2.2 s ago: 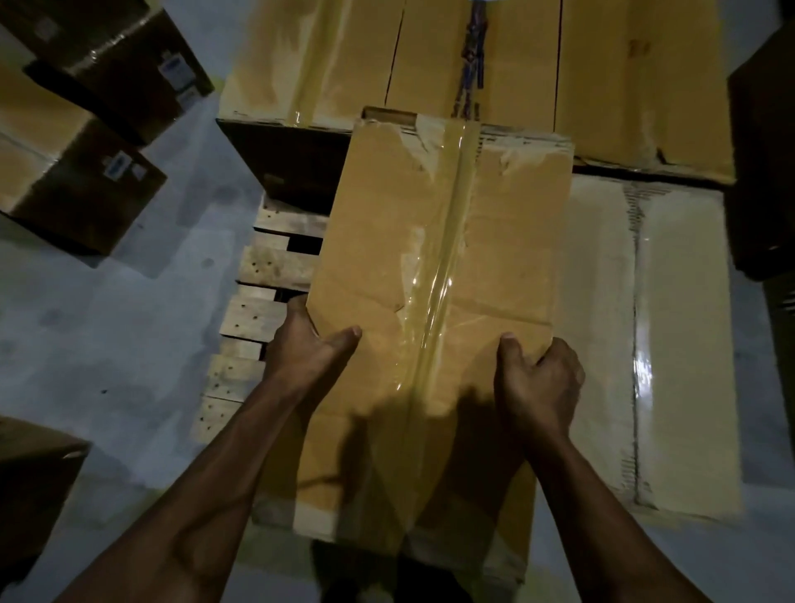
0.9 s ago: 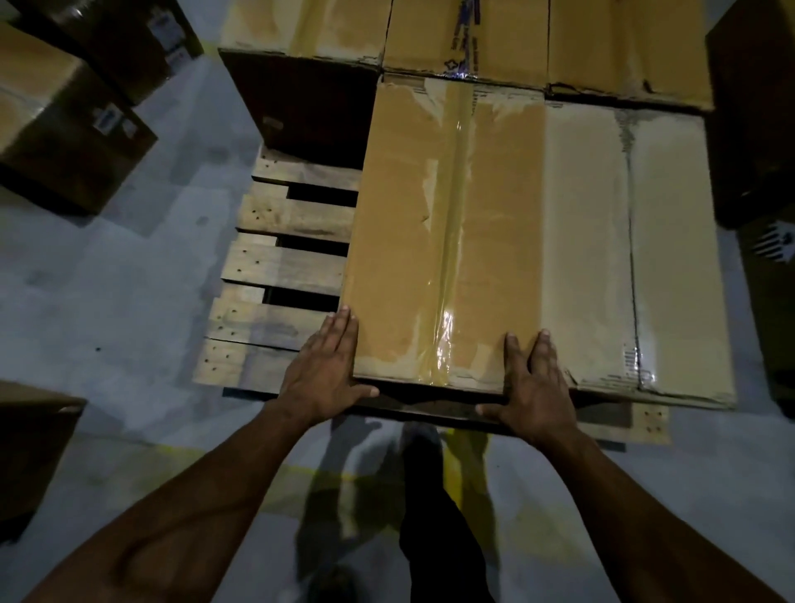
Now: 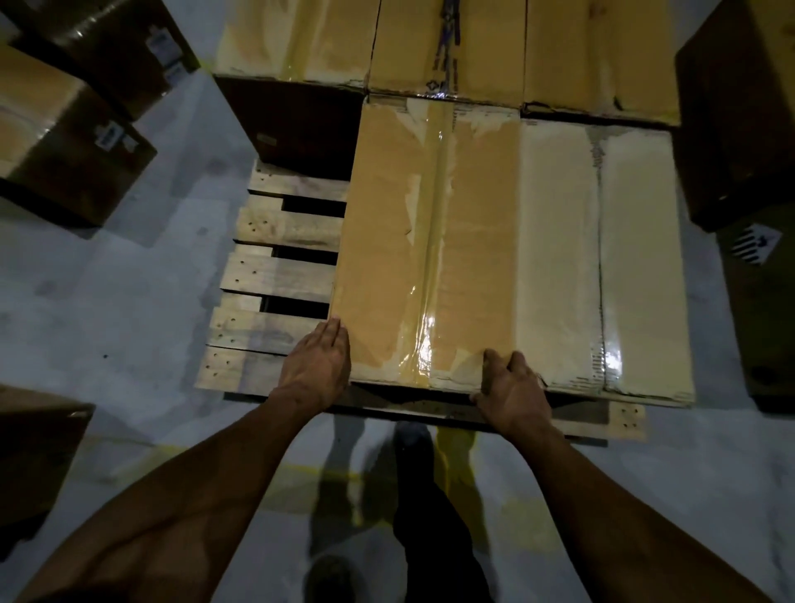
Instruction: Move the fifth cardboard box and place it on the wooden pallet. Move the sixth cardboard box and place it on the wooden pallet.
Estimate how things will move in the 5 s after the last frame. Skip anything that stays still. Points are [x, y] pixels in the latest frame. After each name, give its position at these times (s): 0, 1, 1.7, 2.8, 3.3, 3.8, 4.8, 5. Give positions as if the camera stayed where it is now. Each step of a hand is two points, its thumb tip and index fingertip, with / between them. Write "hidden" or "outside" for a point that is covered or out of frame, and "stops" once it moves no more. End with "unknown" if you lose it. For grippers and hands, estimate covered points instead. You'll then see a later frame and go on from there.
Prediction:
brown cardboard box with yellowish tape: [429, 245] [409, 250] stops
boAt cardboard box with Flipkart tape: hidden [771, 100] [771, 100] [771, 100] [771, 100] [765, 94] outside outside
left hand: [349, 368]/[342, 316] outside outside outside outside outside/[788, 127] outside outside
right hand: [471, 394]/[491, 349] outside outside outside unknown

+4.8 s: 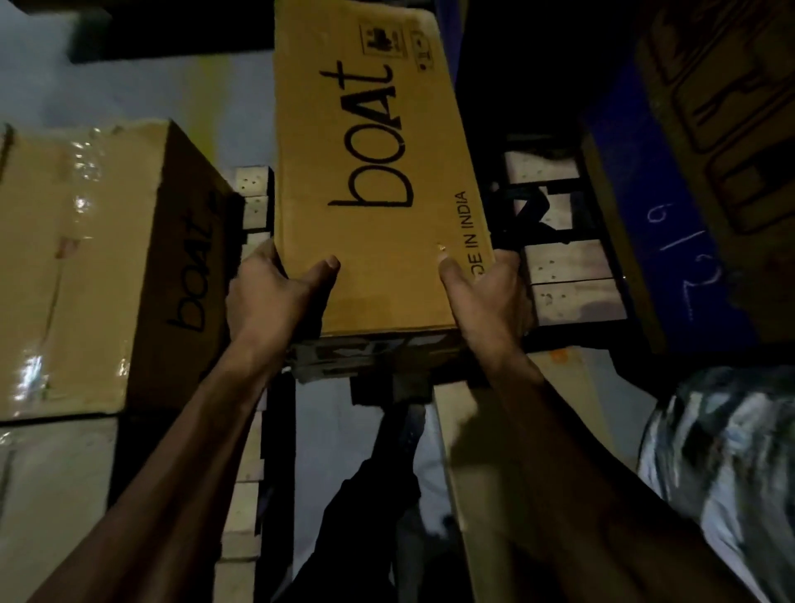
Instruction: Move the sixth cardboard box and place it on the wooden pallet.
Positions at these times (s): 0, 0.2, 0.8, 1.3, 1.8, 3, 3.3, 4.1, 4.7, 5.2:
boAt cardboard box with Flipkart tape: [376, 187] [404, 194] [492, 419] [581, 485] [566, 445] [542, 528] [539, 601] hidden hidden hidden
left hand: [332, 253]/[298, 244] [347, 291]/[291, 264] outside/[439, 588] outside [483, 570]/[415, 529] outside/[484, 598] outside unknown
right hand: [444, 252]/[486, 256] [483, 312]/[527, 316] outside outside outside outside/[730, 599] outside unknown

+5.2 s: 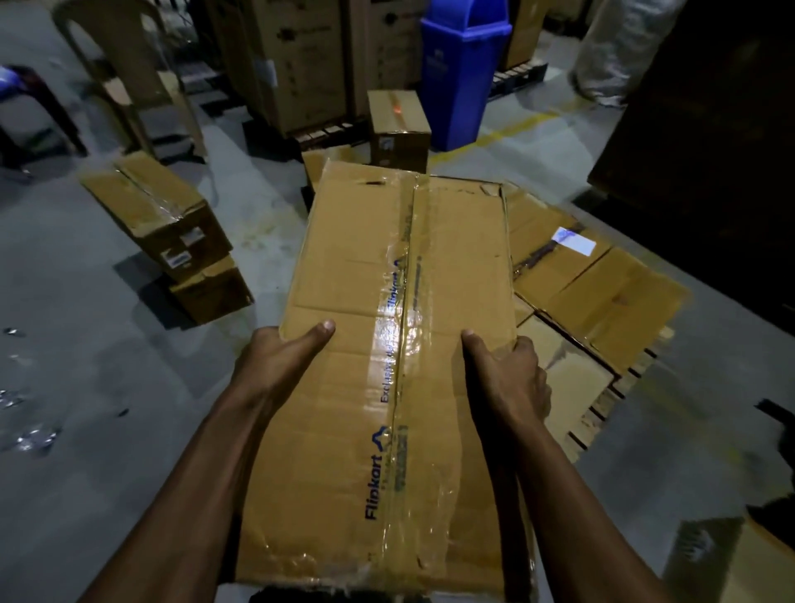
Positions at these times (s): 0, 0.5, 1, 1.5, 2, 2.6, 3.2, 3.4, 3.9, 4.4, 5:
boAt cardboard box with Flipkart tape: [397, 373] [295, 250] [310, 183] [326, 153] [316, 149] [332, 200] [370, 247] [380, 254] [385, 261] [375, 261] [365, 260]
left hand: [330, 320]/[323, 337] [255, 196]/[256, 219] [286, 137]/[282, 163] [314, 114]/[314, 135] [318, 114]/[321, 139] [329, 189]/[325, 204] [361, 237]/[358, 248] [367, 246]/[365, 252] [370, 254]/[368, 261] [354, 267]/[358, 248] [310, 291]/[328, 271]
right hand: [475, 325]/[507, 338] [357, 224]/[394, 250] [361, 168]/[385, 195] [370, 144]/[392, 171] [354, 152]/[373, 181] [364, 223]/[376, 245] [394, 272]/[403, 285] [400, 271]/[416, 291] [397, 288]/[422, 298] [370, 295]/[395, 298] [338, 327]/[368, 314]

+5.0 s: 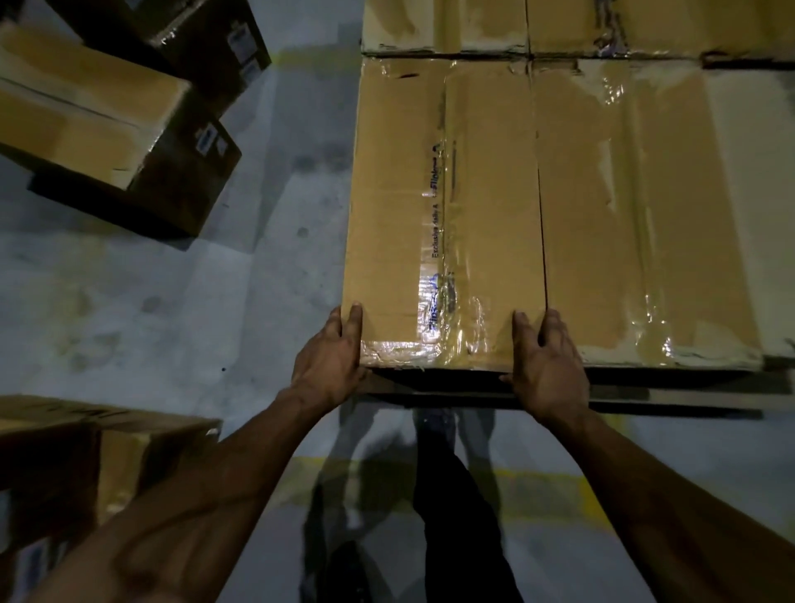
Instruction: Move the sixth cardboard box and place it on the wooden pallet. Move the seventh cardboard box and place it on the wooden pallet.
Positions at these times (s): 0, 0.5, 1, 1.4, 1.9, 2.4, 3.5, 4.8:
cardboard box with torn top exposing corrugation: [43, 510] [43, 510] [43, 510] [43, 510] [43, 510] [43, 510] outside [71, 473]
left hand: [369, 365]/[352, 299] [369, 364]/[353, 298] [366, 363]/[347, 309] [272, 441]/[249, 394] unknown
right hand: [498, 373]/[525, 306] [508, 369]/[523, 309] [497, 367]/[520, 320] [355, 439]/[386, 384] unknown

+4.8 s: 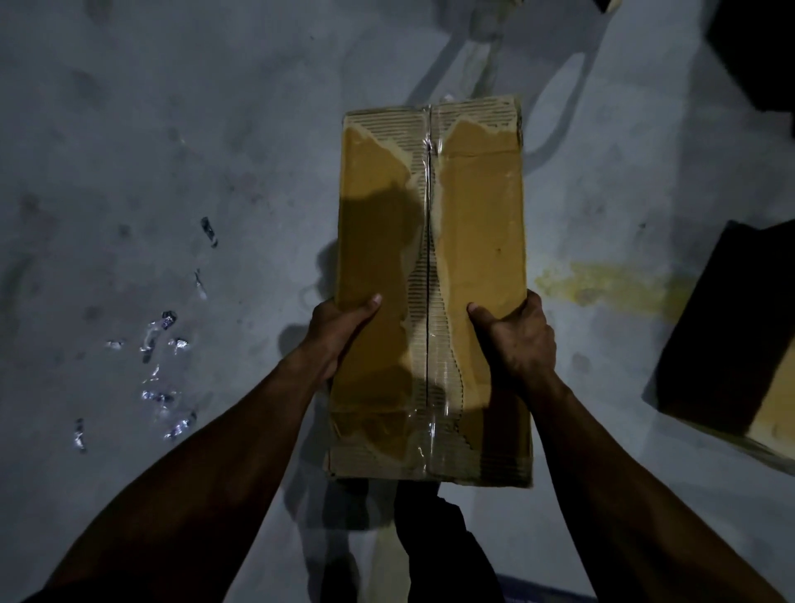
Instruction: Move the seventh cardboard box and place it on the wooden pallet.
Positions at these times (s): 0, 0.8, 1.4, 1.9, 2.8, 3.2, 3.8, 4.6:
cardboard box with torn top exposing corrugation: [430, 292] [481, 396] outside outside outside outside outside outside
left hand: [384, 296]/[365, 301] [386, 467]/[345, 388] unknown
right hand: [469, 301]/[517, 292] outside unknown

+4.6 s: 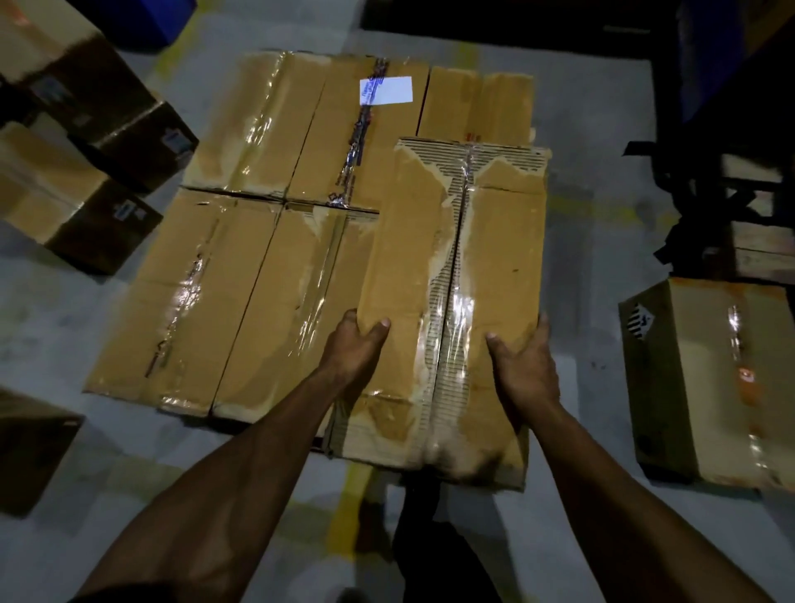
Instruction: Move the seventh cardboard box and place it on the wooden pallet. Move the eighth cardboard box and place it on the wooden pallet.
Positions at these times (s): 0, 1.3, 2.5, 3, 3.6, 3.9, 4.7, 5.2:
cardboard box with torn top exposing corrugation: [450, 308] [436, 310] [444, 319] [446, 324] [438, 315] stops
left hand: [386, 318]/[372, 321] [342, 430]/[343, 409] [394, 320]/[372, 317] [390, 322]/[371, 307] [370, 425]/[348, 346] [350, 467]/[346, 359] [383, 439]/[376, 406] [598, 511]/[563, 469]
right hand: [492, 329]/[544, 312] [440, 451]/[496, 398] [477, 322]/[522, 329] [473, 320]/[518, 323] [418, 439]/[492, 396] [422, 474]/[480, 409] [435, 492]/[474, 475] outside/[737, 596]

